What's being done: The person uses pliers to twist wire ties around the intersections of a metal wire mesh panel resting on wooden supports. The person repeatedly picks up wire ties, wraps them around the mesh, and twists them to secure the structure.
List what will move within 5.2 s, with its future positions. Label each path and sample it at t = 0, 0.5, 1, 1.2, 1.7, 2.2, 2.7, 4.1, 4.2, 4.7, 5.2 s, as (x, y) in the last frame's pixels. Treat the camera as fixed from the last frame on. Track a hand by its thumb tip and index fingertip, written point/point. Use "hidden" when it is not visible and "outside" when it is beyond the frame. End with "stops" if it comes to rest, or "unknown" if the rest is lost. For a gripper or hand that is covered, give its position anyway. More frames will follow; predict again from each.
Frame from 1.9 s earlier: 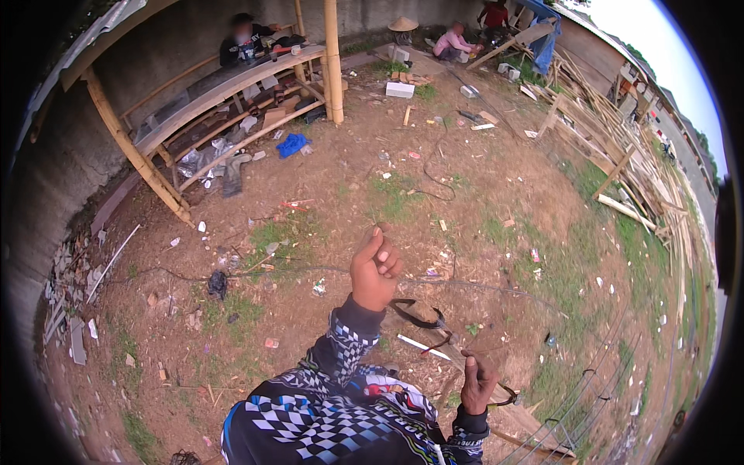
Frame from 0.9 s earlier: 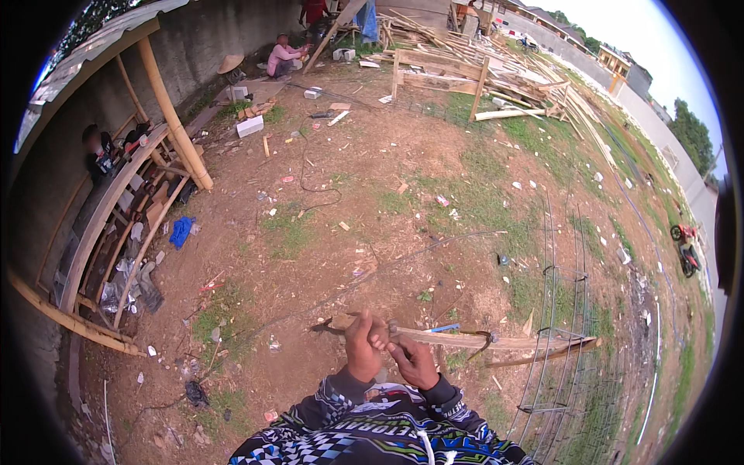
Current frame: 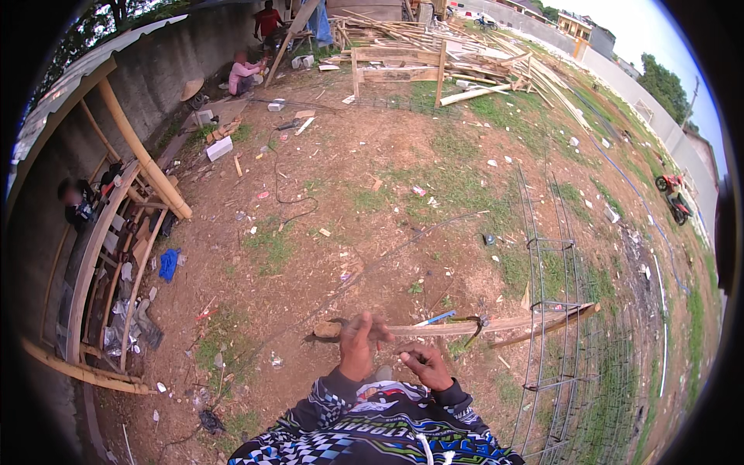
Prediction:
thin wire tie: (391, 346) (382, 344) (386, 346) (383, 348) (363, 362) (386, 374) (389, 378) (402, 383) (402, 383) (402, 393) (404, 379)
left hand: (364, 314)/(379, 322) (362, 311)/(371, 317) (366, 334)/(380, 334) (366, 339)/(377, 334) (336, 356)/(350, 354) (381, 371)/(381, 379) (398, 381)/(389, 380) (401, 395)/(400, 393) (399, 395)/(399, 393) (394, 400)/(397, 403) (397, 392)/(397, 393)
right hand: (402, 356)/(395, 351) (397, 357)/(390, 347) (409, 354)/(404, 352) (402, 359)/(396, 361) (394, 367)/(378, 362) (400, 373)/(390, 373) (398, 376)/(394, 374) (412, 374)/(404, 373) (415, 374)/(406, 374) (411, 384)/(405, 382) (418, 374)/(412, 370)

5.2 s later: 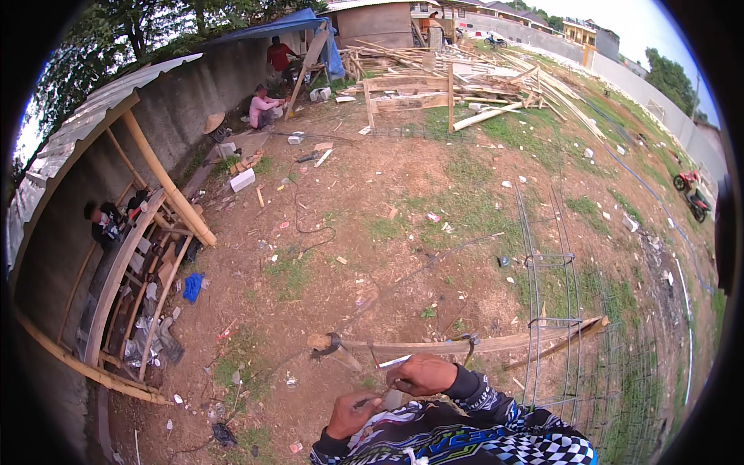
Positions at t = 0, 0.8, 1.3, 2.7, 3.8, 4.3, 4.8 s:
thin wire tie: (385, 391) (375, 397) (372, 401) (477, 387) (522, 329) (520, 328) (527, 328)
left hand: (377, 401)/(379, 404) (367, 404)/(373, 403) (367, 408)/(368, 410) (482, 362)/(479, 361) (528, 318)/(531, 317) (536, 318)/(532, 324) (542, 326)/(531, 330)
right hand: (397, 386)/(393, 382) (388, 393)/(386, 393) (383, 395)/(378, 394) (479, 416)/(470, 411) (521, 337)/(517, 328) (512, 330)/(510, 325) (518, 327)/(517, 323)

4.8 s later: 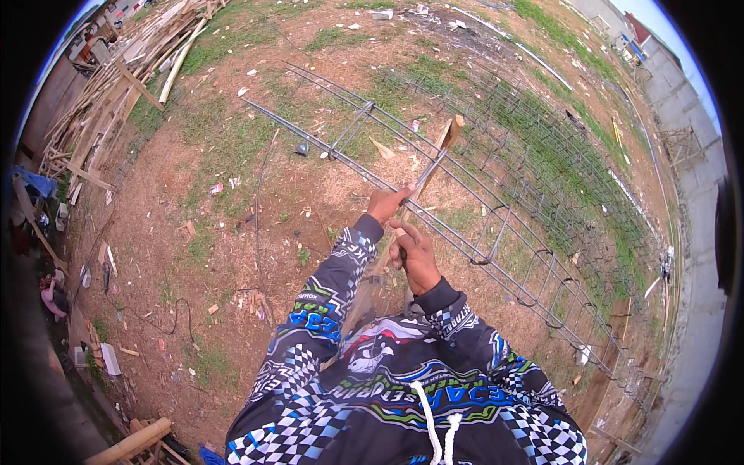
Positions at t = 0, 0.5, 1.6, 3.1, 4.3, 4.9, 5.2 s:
thin wire tie: (401, 212) (401, 211) (409, 196) (415, 190) (415, 198) (415, 197) (404, 190)
right hand: (398, 232)/(390, 225) (389, 238)/(385, 229) (414, 199)/(416, 193) (428, 200)/(422, 195) (419, 223)/(420, 212) (422, 212)/(419, 204) (404, 186)/(408, 183)

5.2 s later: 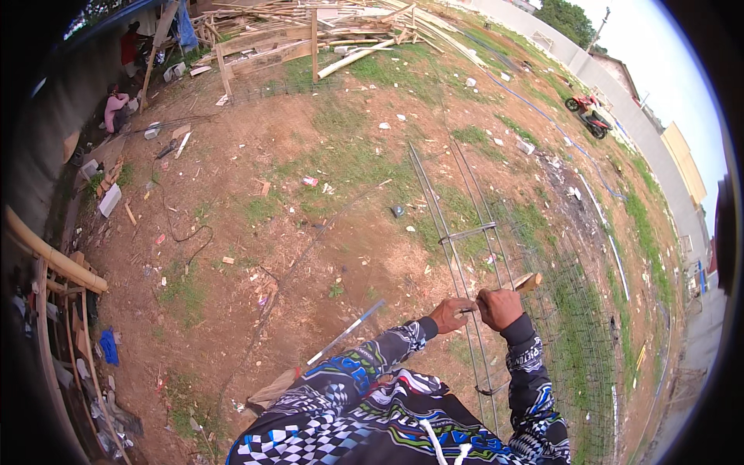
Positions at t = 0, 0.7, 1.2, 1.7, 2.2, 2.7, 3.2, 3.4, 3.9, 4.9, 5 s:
thin wire tie: (474, 305) (469, 318) (470, 315) (491, 292) (480, 319) (473, 316) (477, 304) (480, 305) hidden hidden hidden
left hand: (469, 317)/(472, 307) (476, 306)/(473, 306) (467, 306)/(472, 299) (486, 312)/(476, 304) (484, 305)/(469, 304) (475, 303)/(468, 305) (474, 298)/(464, 306) (474, 302)/(465, 308) (467, 291)/(463, 302) (473, 289)/(468, 301) (475, 290)/(470, 302)
right hand: (479, 302)/(483, 302) (464, 341)/(463, 334) (476, 332)/(473, 324) (498, 279)/(502, 280) (500, 333)/(492, 328) (485, 339)/(471, 320) (558, 355)/(547, 331) (457, 370)/(451, 361) (438, 360)/(426, 355) (421, 353)/(427, 346) (426, 357)/(433, 350)

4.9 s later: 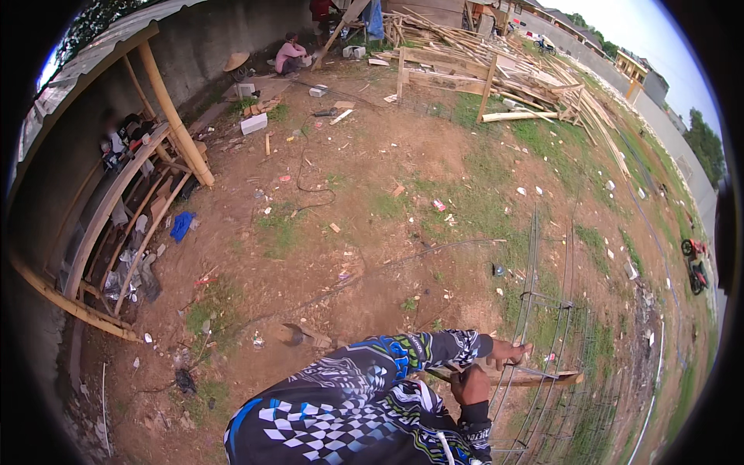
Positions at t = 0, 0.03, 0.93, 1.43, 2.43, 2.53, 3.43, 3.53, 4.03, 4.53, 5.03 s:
pliers with yellow-green handles: (450, 376) (450, 376) (549, 426) (545, 364) (541, 359) (540, 357) (540, 367) stops
thin wire tie: hidden hidden (513, 359) (509, 360) (515, 368) (515, 366) (518, 373) stops
left hand: (530, 345)/(518, 360) (531, 346)/(518, 361) (520, 352)/(514, 354) (507, 362)/(509, 351) (513, 370)/(514, 371) (513, 368)/(514, 370) (514, 372)/(514, 374) (515, 373)/(515, 374) (515, 372)/(514, 375) (515, 373)/(513, 377) (512, 369)/(509, 373)
right hand: (455, 375)/(463, 374) (456, 381)/(465, 379) (554, 424)/(570, 419) (549, 362)/(564, 353) (557, 354)/(558, 347) (557, 352)/(559, 345) (548, 353)/(555, 354) (552, 357)/(558, 358) (564, 352)/(570, 353) (553, 363)/(566, 361) (541, 373)/(572, 370)

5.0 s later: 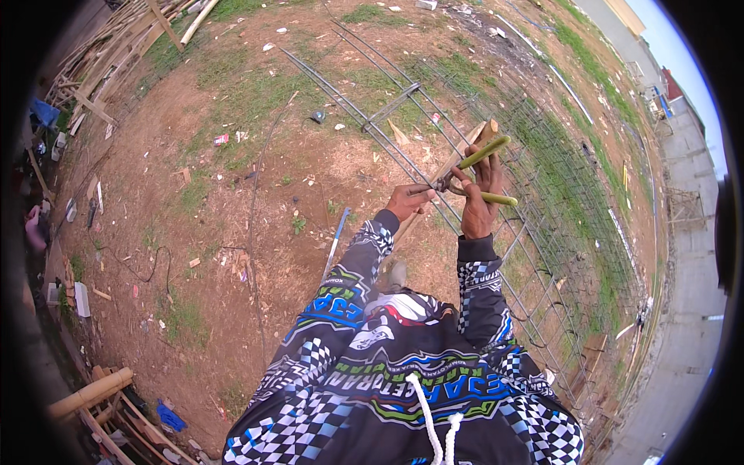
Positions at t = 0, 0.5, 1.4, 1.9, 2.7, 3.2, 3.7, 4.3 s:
pliers with yellow-green handles: (460, 179) (458, 182) (467, 166) (480, 164) (484, 146) (471, 151) (459, 156) (463, 151)
left hand: (433, 193)/(433, 193) (432, 193)/(433, 193) (434, 192)/(434, 194) (441, 185)/(437, 186) (485, 148)/(461, 113) (536, 131)/(512, 112) (358, 158)/(358, 144) (465, 126)/(448, 113)
right hand: (468, 183)/(493, 149) (464, 182)/(488, 152) (498, 142)/(486, 152) (506, 134)/(492, 145) (489, 124)/(474, 132) (471, 124)/(464, 132) (465, 122)/(458, 131) (469, 123)/(462, 135)

